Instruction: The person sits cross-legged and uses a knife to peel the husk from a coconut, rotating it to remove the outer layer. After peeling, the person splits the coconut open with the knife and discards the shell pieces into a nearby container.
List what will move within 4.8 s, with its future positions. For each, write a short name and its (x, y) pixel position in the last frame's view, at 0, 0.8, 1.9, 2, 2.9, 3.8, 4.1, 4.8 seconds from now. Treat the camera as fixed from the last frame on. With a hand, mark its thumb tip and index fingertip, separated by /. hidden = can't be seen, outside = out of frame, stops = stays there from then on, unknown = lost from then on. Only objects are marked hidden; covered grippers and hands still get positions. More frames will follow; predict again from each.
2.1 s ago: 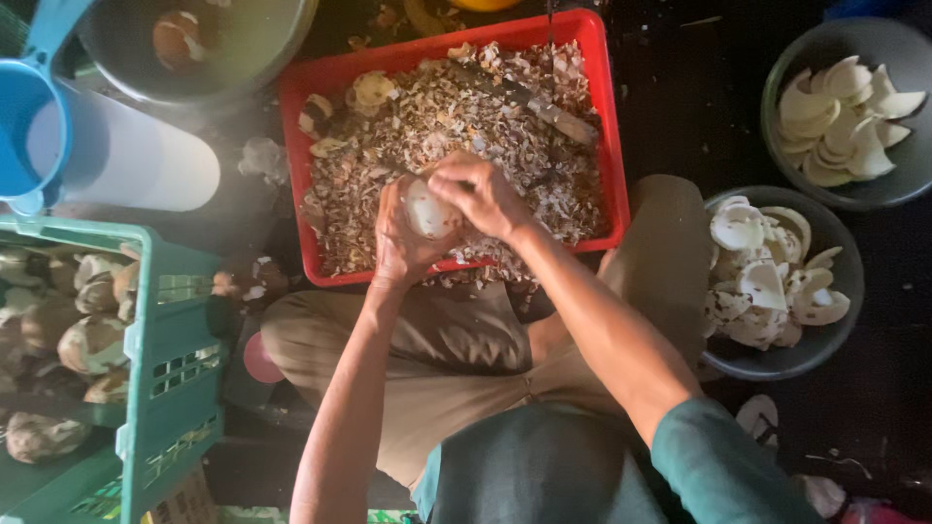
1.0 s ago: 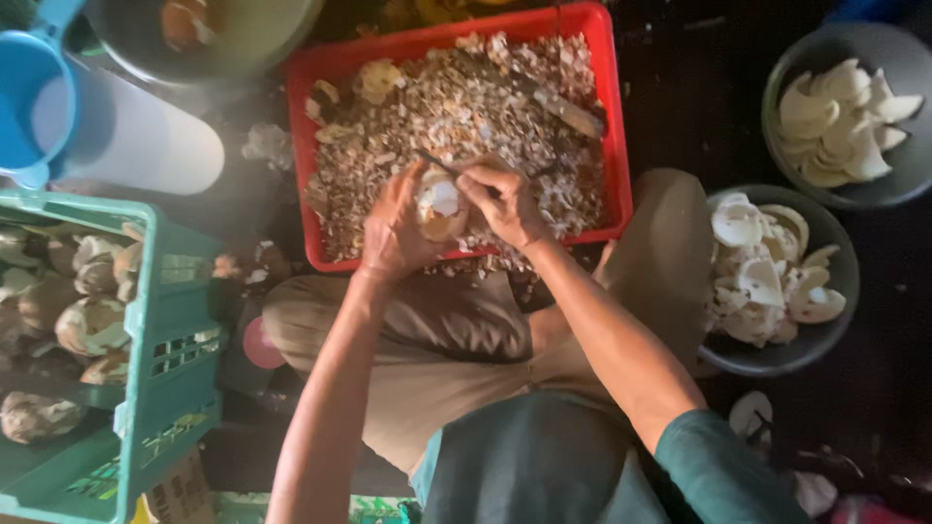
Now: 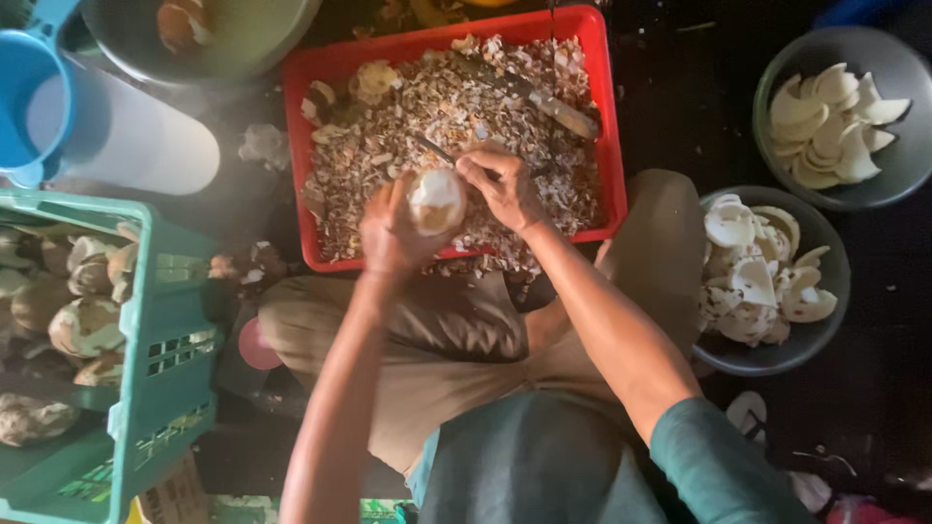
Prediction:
large knife with pale handle: (536, 96) (536, 96) (548, 104) (538, 113) (444, 231) (476, 241) (476, 231) (475, 227)
black peeler: (441, 153) (426, 161) (518, 163) stops
left hand: (462, 220)/(410, 160) (457, 216)/(411, 169) (418, 210)/(392, 175) (421, 209)/(417, 185) (472, 222)/(403, 186) (460, 163)/(415, 104) (423, 193)/(394, 197) (414, 207)/(395, 185)
right hand: (456, 167)/(451, 161) (435, 173)/(430, 178) (564, 108)/(561, 96) (558, 120)/(554, 112) (490, 265)/(480, 230) (510, 267)/(490, 236) (496, 256)/(483, 224) (525, 256)/(511, 223)

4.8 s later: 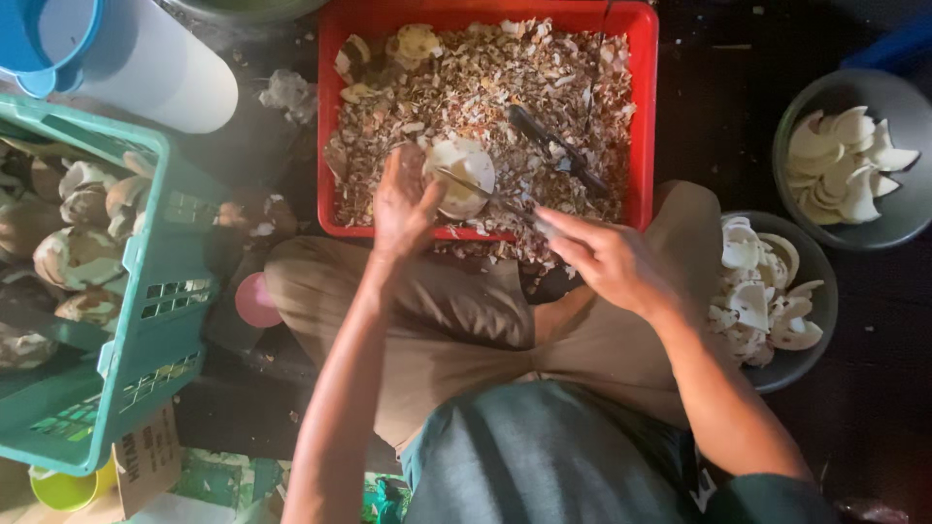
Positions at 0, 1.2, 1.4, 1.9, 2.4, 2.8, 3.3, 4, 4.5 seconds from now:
peeled white coconut: (459, 178) (462, 184) (463, 185) (469, 183) (466, 178) (461, 178) (464, 177) (476, 182) (490, 214)
large knife with pale handle: (513, 211) (484, 219) (487, 228) (476, 217) (476, 203) (532, 202) (566, 188) stops
left hand: (441, 182)/(423, 156) (454, 193)/(425, 169) (448, 181)/(427, 167) (449, 184)/(437, 176) (452, 185)/(434, 175) (454, 193)/(421, 162) (456, 199)/(435, 156) (464, 206)/(445, 164) (443, 245)/(468, 204)
right hand: (553, 248)/(542, 213) (513, 261)/(511, 225) (513, 267)/(513, 230) (499, 252)/(500, 211) (505, 239)/(506, 210) (581, 237)/(568, 209) (478, 203)/(473, 138) (498, 184)/(479, 146) (531, 200)/(516, 177)

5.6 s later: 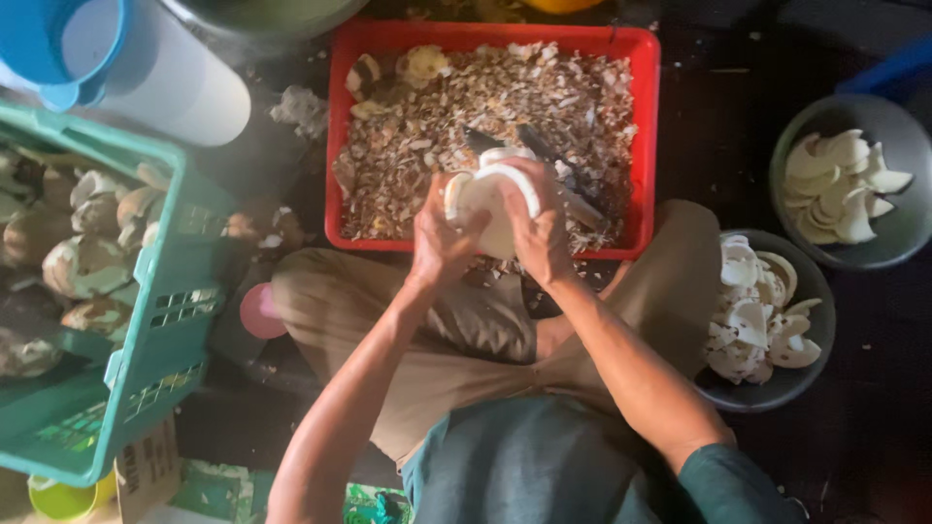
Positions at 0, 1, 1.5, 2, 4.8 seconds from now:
peeled white coconut: (492, 192) (546, 74) hidden hidden hidden
left hand: (488, 215)/(470, 182) (397, 63)/(378, 18) outside outside (361, 107)/(343, 94)
right hand: (506, 186)/(507, 164) (548, 73)/(557, 39) outside outside outside

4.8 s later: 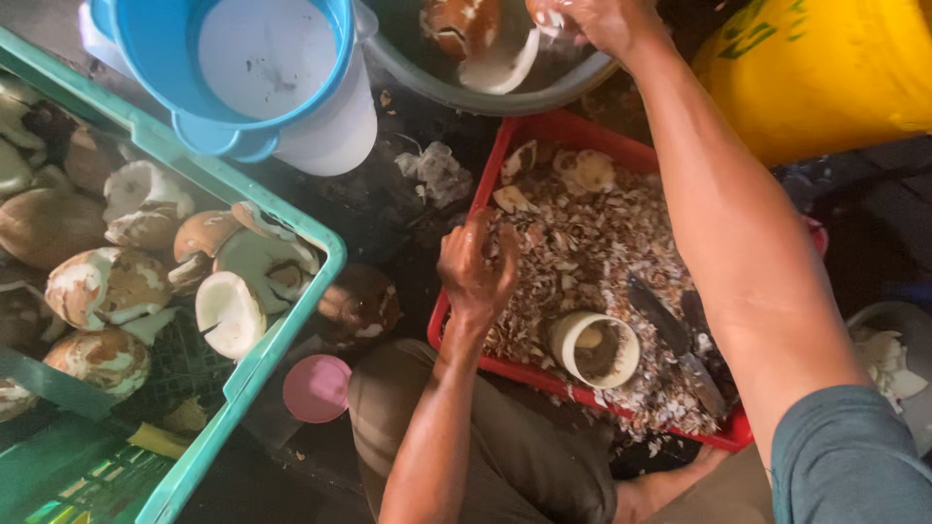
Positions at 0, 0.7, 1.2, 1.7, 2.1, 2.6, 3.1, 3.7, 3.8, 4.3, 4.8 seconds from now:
brown-skinned coconut: hidden hidden hidden (643, 311) (625, 313) (628, 321) (617, 330) (609, 330) (610, 330) (614, 330) (609, 323)
large knife with pale handle: (680, 348) (680, 348) (680, 348) (680, 348) (682, 292) (682, 277) (730, 240) (750, 259) (750, 259) (724, 240) (663, 347)
left hand: (506, 229)/(492, 213) (491, 226)/(475, 211) (500, 233)/(484, 215) (660, 351)/(610, 253) (632, 344)/(625, 274) (636, 360)/(635, 278) (628, 372)/(617, 284) (625, 372)/(607, 286) (626, 372)/(609, 285) (633, 366)/(611, 283) (638, 363)/(609, 284)

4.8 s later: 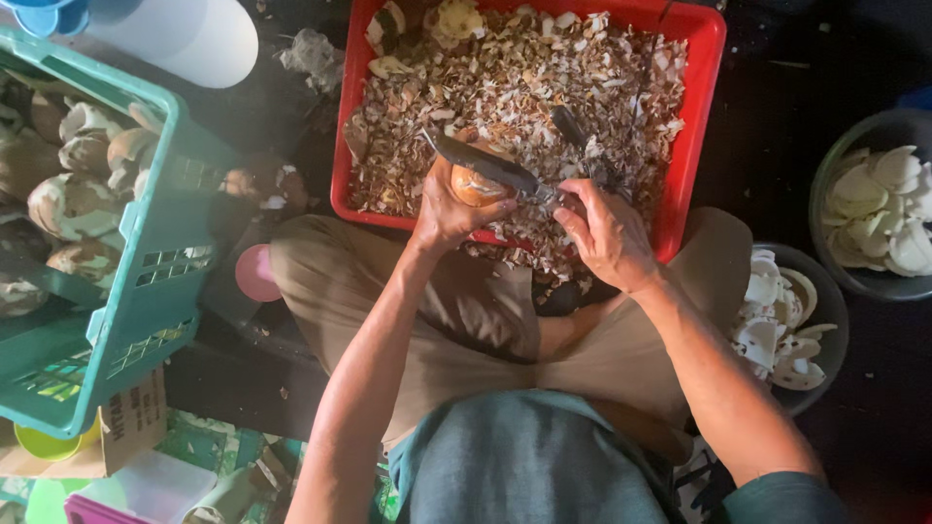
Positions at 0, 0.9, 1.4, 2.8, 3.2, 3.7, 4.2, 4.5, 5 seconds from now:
brown-skinned coconut: (482, 175) (488, 170) (485, 175) (492, 183) (490, 192) (494, 182) (495, 178) (495, 174) (498, 186)
large knife with pale handle: (521, 180) (509, 188) (592, 136) (590, 144) (595, 164) (581, 168) (532, 207) (535, 193) (582, 169)
left hand: (513, 208)/(480, 140) (515, 203)/(476, 134) (511, 203)/(475, 136) (517, 219)/(469, 136) (503, 235)/(478, 147) (525, 224)/(458, 144) (521, 206)/(465, 146) (518, 202)/(472, 145) (525, 214)/(471, 144)
right hand: (558, 206)/(564, 184) (534, 205)/(546, 183) (587, 150)/(599, 137) (588, 164)/(598, 154) (605, 191)/(609, 184) (595, 199)/(596, 194) (558, 222)/(572, 207) (560, 208)/(576, 195) (612, 189)/(624, 185)

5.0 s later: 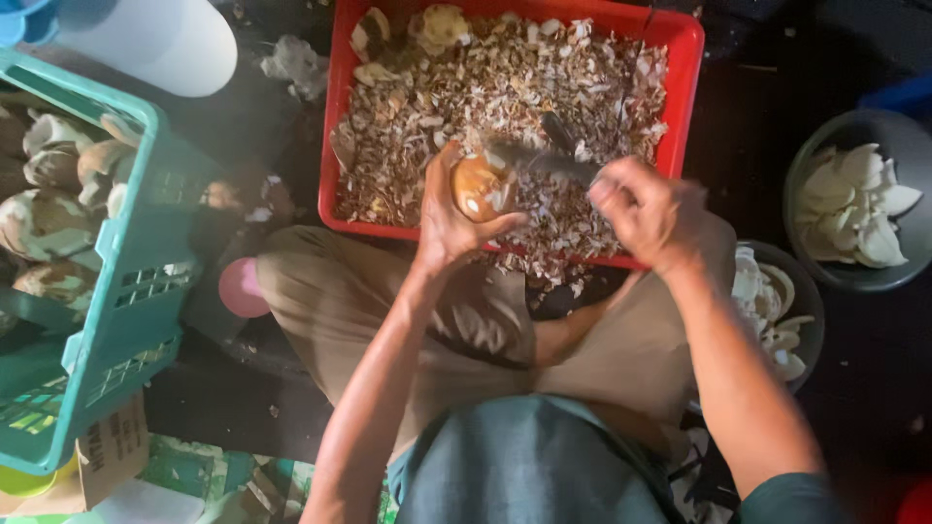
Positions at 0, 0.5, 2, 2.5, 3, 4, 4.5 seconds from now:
brown-skinned coconut: (482, 186) (486, 171) stops
large knife with pale handle: (568, 167) (519, 190) (514, 198) (496, 188) (524, 189) (518, 185) (518, 181)
left hand: (511, 214)/(453, 143) (507, 205)/(465, 141) (501, 201)/(452, 135) (502, 193)/(460, 137) (508, 199)/(456, 138) stops
right hand: (598, 188)/(609, 183) (545, 202)/(557, 190) (543, 219)/(559, 200) (525, 202)/(542, 193) (555, 207)/(568, 196) (542, 200)/(554, 188) (540, 195)/(555, 182)

